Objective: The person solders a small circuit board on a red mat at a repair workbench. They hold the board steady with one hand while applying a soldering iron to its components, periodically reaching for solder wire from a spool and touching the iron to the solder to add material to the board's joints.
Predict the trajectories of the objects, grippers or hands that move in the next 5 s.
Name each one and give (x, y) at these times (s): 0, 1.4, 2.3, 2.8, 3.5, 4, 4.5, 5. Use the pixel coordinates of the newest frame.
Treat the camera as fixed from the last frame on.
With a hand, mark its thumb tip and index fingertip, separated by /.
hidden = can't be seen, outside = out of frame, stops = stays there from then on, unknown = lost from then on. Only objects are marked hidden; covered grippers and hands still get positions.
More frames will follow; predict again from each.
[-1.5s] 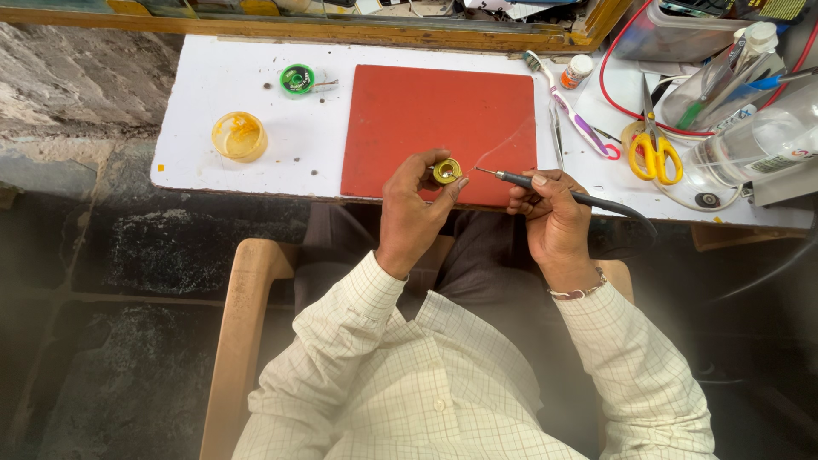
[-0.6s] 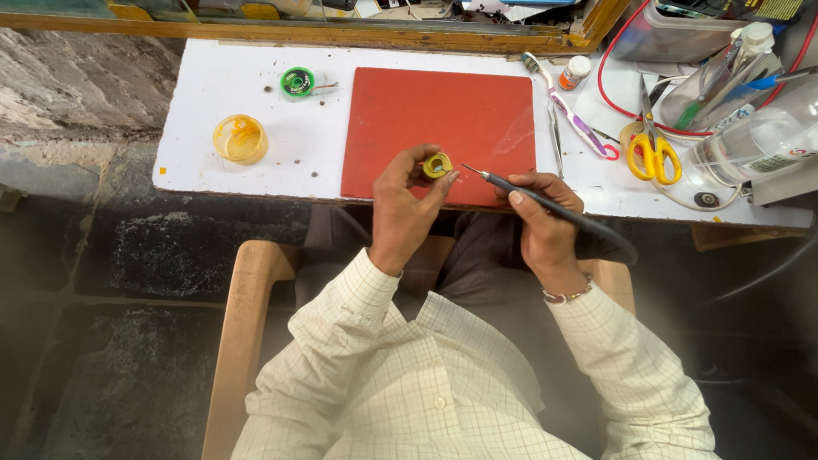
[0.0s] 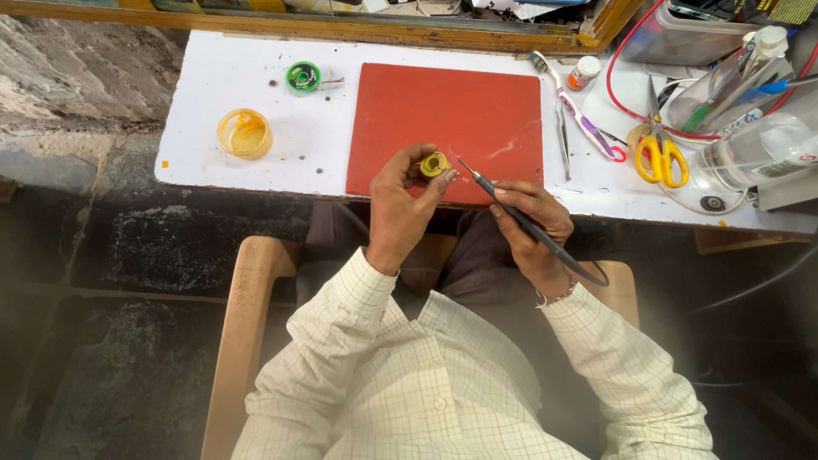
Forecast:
small yellow solder spool: (435, 164) (432, 162) (433, 160) (384, 148) (324, 144) stops
left hand: (451, 173)/(434, 149) (447, 171)/(432, 147) (449, 169)/(434, 145) (403, 157)/(384, 134) (414, 169)/(400, 151) (438, 178)/(431, 169) stops

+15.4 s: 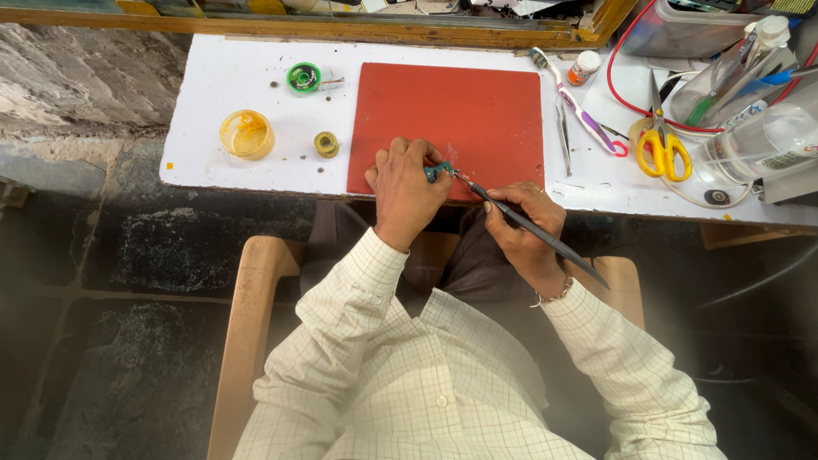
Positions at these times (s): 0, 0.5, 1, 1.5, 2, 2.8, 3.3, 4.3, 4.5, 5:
black soldering iron: (513, 215) (514, 214) (512, 213) (513, 213) (519, 208) (531, 202) (530, 202) (513, 203) stops
right hand: (491, 202)/(494, 193) (489, 199)/(494, 192) (488, 199)/(493, 191) (488, 201)/(491, 191) (498, 197)/(502, 187) (511, 193)/(513, 186) (508, 192)/(511, 184) (490, 198)/(490, 185) stops

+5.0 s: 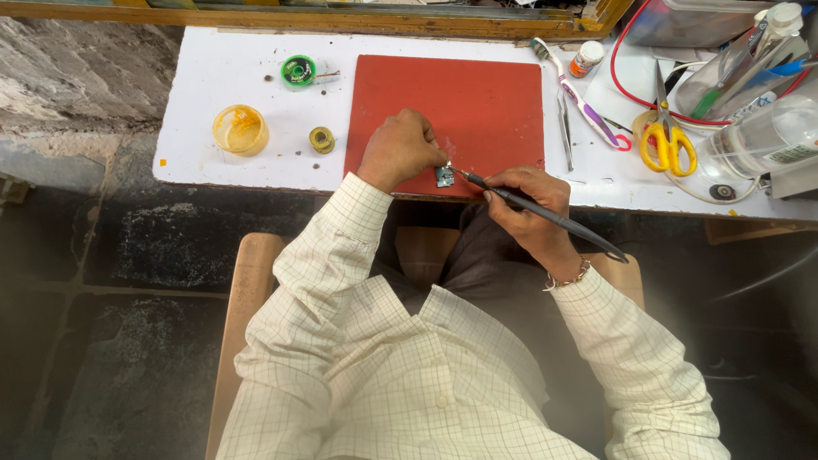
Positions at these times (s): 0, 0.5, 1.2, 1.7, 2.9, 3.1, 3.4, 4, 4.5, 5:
black soldering iron: (514, 198) (512, 197) (518, 196) (517, 196) (516, 196) (527, 185) (538, 162) (526, 147) stops
right hand: (489, 192)/(490, 180) (488, 192)/(488, 180) (493, 188)/(495, 177) (491, 188)/(493, 177) (492, 189)/(493, 179) (505, 179)/(506, 170) (524, 158)/(520, 159) (512, 144)/(509, 150) stops

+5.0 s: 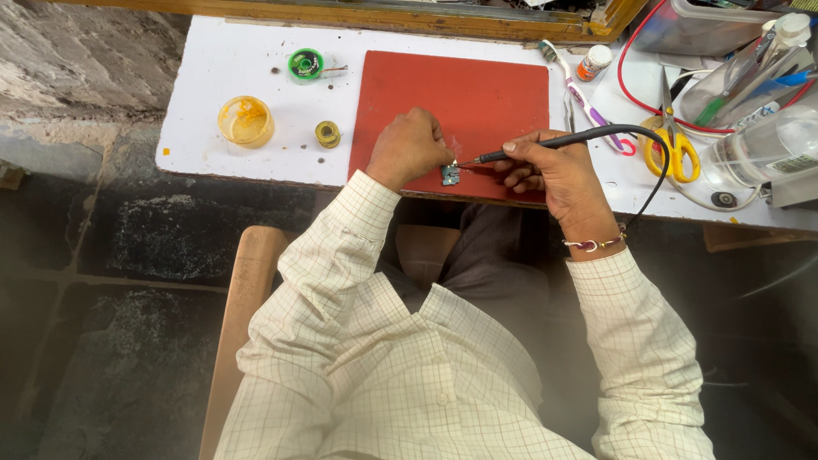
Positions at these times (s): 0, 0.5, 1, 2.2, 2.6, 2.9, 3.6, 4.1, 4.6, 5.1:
black soldering iron: (528, 148) (528, 150) (528, 148) (511, 211) (506, 212) (506, 212) (511, 210) (515, 208) (521, 201) (561, 168)
right hand: (513, 145)/(512, 149) (515, 146)/(512, 150) (513, 146)/(511, 149) (497, 199)/(500, 192) (493, 201)/(494, 192) (494, 201)/(494, 193) (491, 199)/(497, 187) (493, 197)/(498, 186) (503, 193)/(507, 184) (559, 159)/(549, 162)

